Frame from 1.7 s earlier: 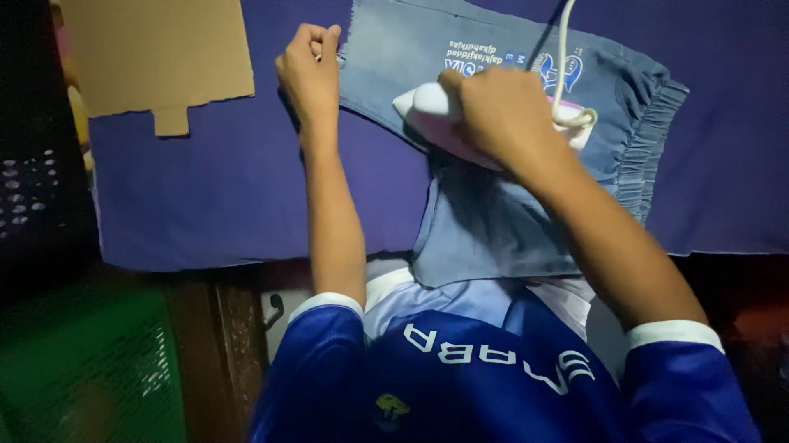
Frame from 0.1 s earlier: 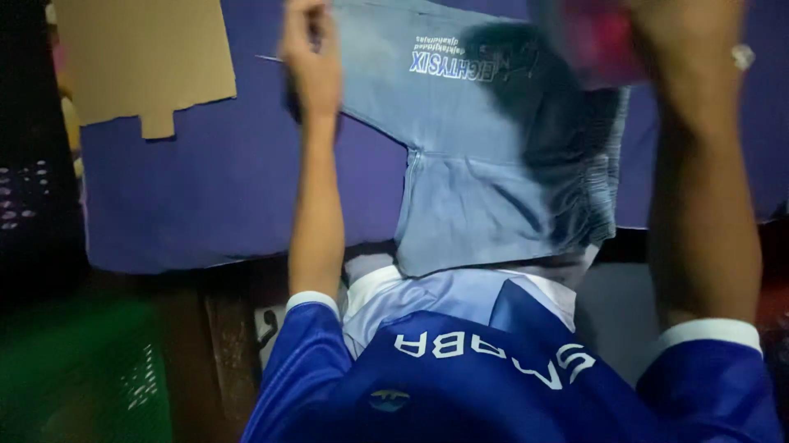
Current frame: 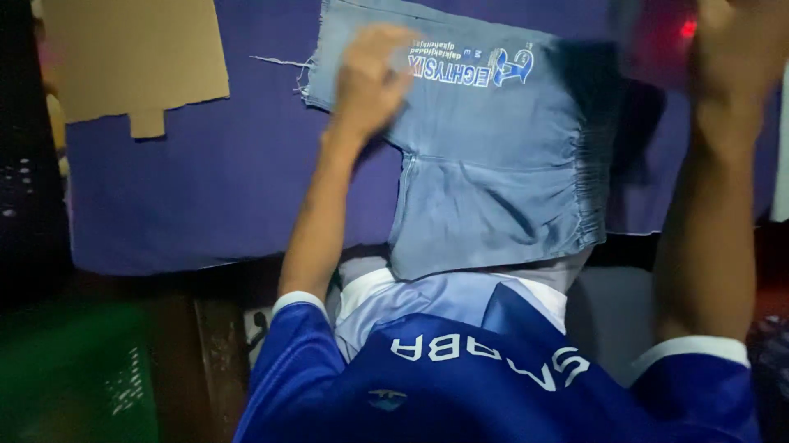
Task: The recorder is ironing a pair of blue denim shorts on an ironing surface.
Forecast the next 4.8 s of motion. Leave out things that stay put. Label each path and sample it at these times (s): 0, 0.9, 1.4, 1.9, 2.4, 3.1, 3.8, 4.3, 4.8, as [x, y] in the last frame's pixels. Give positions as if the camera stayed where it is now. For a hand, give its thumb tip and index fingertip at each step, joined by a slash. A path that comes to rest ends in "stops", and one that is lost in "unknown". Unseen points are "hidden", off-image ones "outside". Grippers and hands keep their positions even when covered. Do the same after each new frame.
blue denim shorts: [481, 138] [481, 138] [482, 138] [545, 123] outside [456, 73] [453, 102] [451, 90] [454, 132]
pink and white iron: [684, 37] [739, 62] [735, 68] stops
left hand: [415, 69]/[416, 39] [471, 155]/[481, 131] [432, 30]/outside outside outside [372, 184]/[353, 169] [360, 194]/[341, 176] [372, 202]/[364, 186] [373, 252]/[377, 238]
right hand: outside [746, 83]/outside [579, 133]/[629, 102] [734, 165]/[728, 147] [774, 149]/[755, 76] [560, 156]/[583, 142] [522, 201]/[562, 176] [520, 194]/[531, 169] [522, 262]/[508, 232]

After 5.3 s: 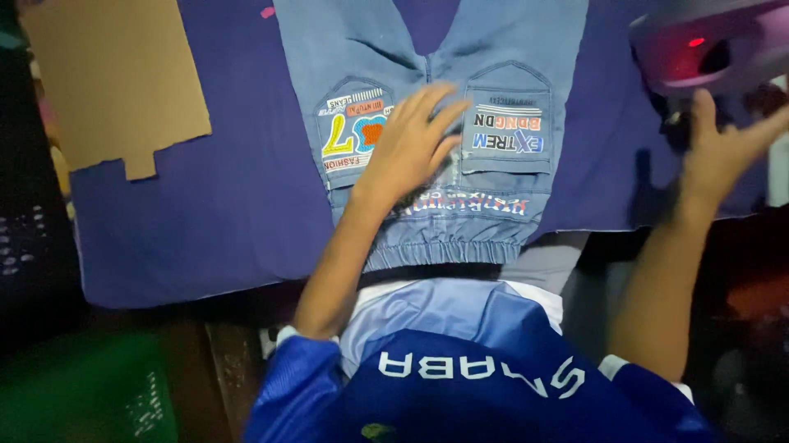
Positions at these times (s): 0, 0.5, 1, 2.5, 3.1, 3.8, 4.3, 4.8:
blue denim shorts: [438, 133] [438, 133] [438, 133] [438, 133] [435, 142] [431, 147] [430, 148] [428, 126]
pink and white iron: [713, 43] [635, 33] [526, 88] [567, 71] [566, 206] [566, 209] [541, 222] [620, 160]
left hand: [457, 148]/[460, 112] [411, 90]/[412, 52] [365, 93]/[341, 59] [431, 228]/[428, 200] [410, 264]/[404, 244] [340, 213]/[320, 206] [332, 214]/[320, 207] [430, 217]/[417, 196]
right hand: [698, 118]/[778, 93] [663, 68]/outside [542, 81]/[501, 47] [592, 75]/[587, 28] [569, 220]/[519, 185] [559, 244]/[512, 211] [535, 251]/[481, 211] [622, 164]/[625, 109]

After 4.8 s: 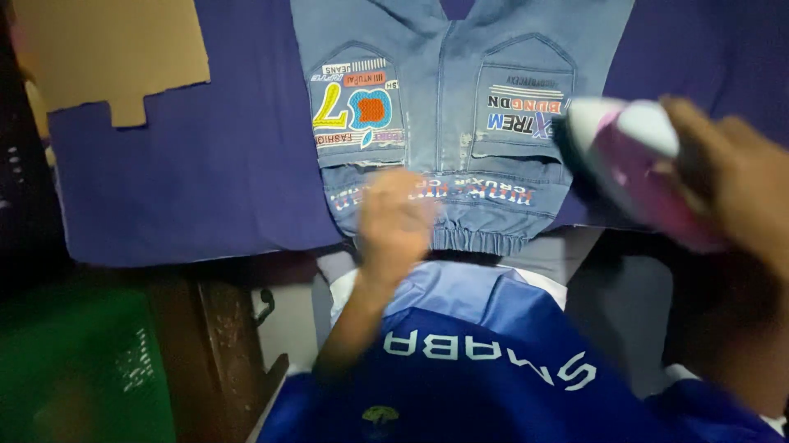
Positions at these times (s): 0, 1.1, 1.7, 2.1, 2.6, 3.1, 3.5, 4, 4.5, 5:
blue denim shorts: [444, 113] [446, 71] [441, 51] [438, 43] [444, 38] [440, 63] [437, 62] [448, 45] [451, 22] [451, 50]
pink and white iron: [647, 166] outside outside outside outside outside outside outside stops
left hand: [437, 210]/[426, 187] [480, 246]/[514, 224] outside outside outside outside outside outside outside outside
right hand: [647, 171]/[657, 112] outside outside outside outside outside outside outside outside outside

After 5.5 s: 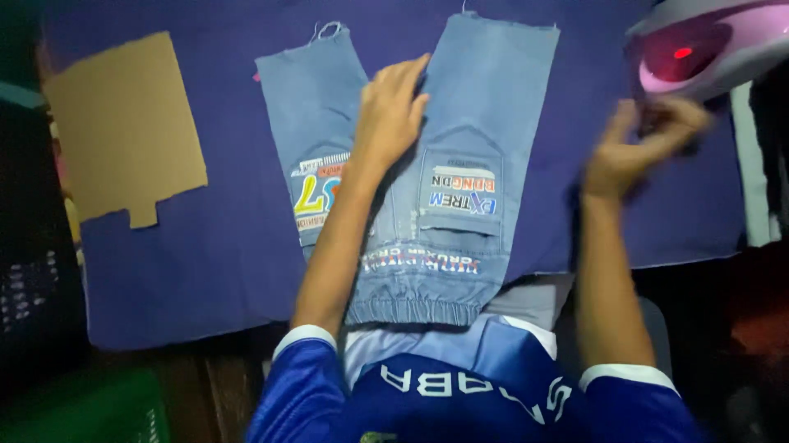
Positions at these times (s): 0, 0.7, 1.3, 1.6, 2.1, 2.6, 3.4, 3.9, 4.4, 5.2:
blue denim shorts: [407, 170] [392, 178] [362, 179] stops
pink and white iron: [709, 49] [675, 37] [475, 99] [477, 91] [472, 59] [483, 79] [502, 62] [520, 83] [539, 104] [493, 145]
left hand: [431, 97]/[428, 52] [386, 129]/[382, 122] [378, 129]/[375, 129] [380, 130]/[374, 125] [386, 126]/[375, 119] [382, 129]/[375, 128] [386, 125]/[380, 126] [381, 124]/[375, 126] [360, 121]/[360, 114] [429, 275]/[422, 242]
right hand: [627, 98]/[668, 95] [682, 26]/outside [482, 105]/[456, 75] [474, 101]/[467, 69] [445, 64]/[461, 33] [444, 82]/[466, 48] [470, 43]/[500, 9] unknown

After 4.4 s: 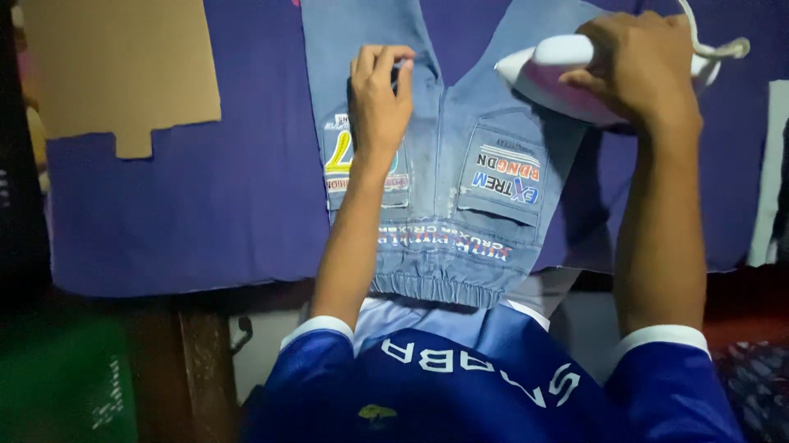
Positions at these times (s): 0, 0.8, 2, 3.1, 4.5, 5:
blue denim shorts: [441, 145] [441, 145] [456, 168] [455, 168] [463, 169] [462, 174]
pink and white iron: [592, 76] [561, 124] [540, 156] [530, 157] [614, 116] [694, 120]
left hand: [406, 63]/[408, 54] [449, 237]/[449, 203] [365, 190]/[354, 194] [349, 190]/[345, 195] [344, 197]/[341, 200] [340, 203]/[337, 206]
right hand: [568, 74]/[600, 43] [547, 146]/[516, 116] [527, 176]/[487, 169] [507, 192]/[477, 172] [615, 107]/[623, 71] unknown

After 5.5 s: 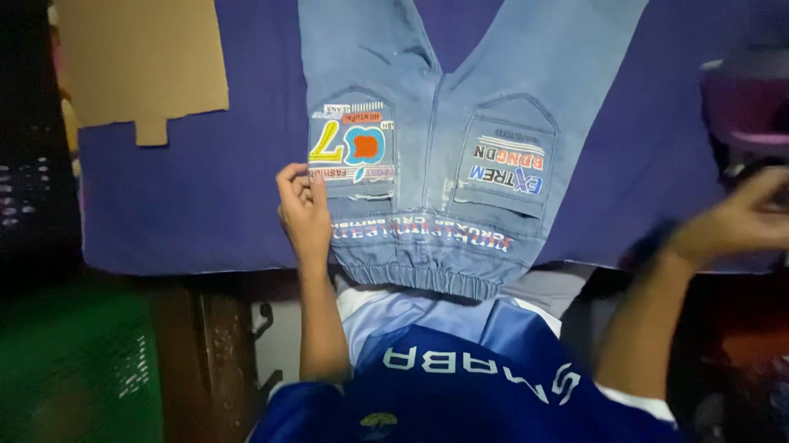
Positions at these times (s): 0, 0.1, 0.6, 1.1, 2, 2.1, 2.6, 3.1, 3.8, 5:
blue denim shorts: [438, 141] [435, 136] [437, 133] [427, 212] [427, 147] [425, 150] [428, 151] [432, 144] [426, 133] [435, 142]
left hand: [318, 177]/[303, 166] [329, 188]/[300, 165] [329, 250]/[319, 248] [239, 259]/[239, 252] [227, 110]/[197, 91] [259, 85]/[226, 59] [308, 173]/[282, 172] [281, 141]/[258, 128] [278, 58]/[253, 49] [471, 209]/[462, 163]

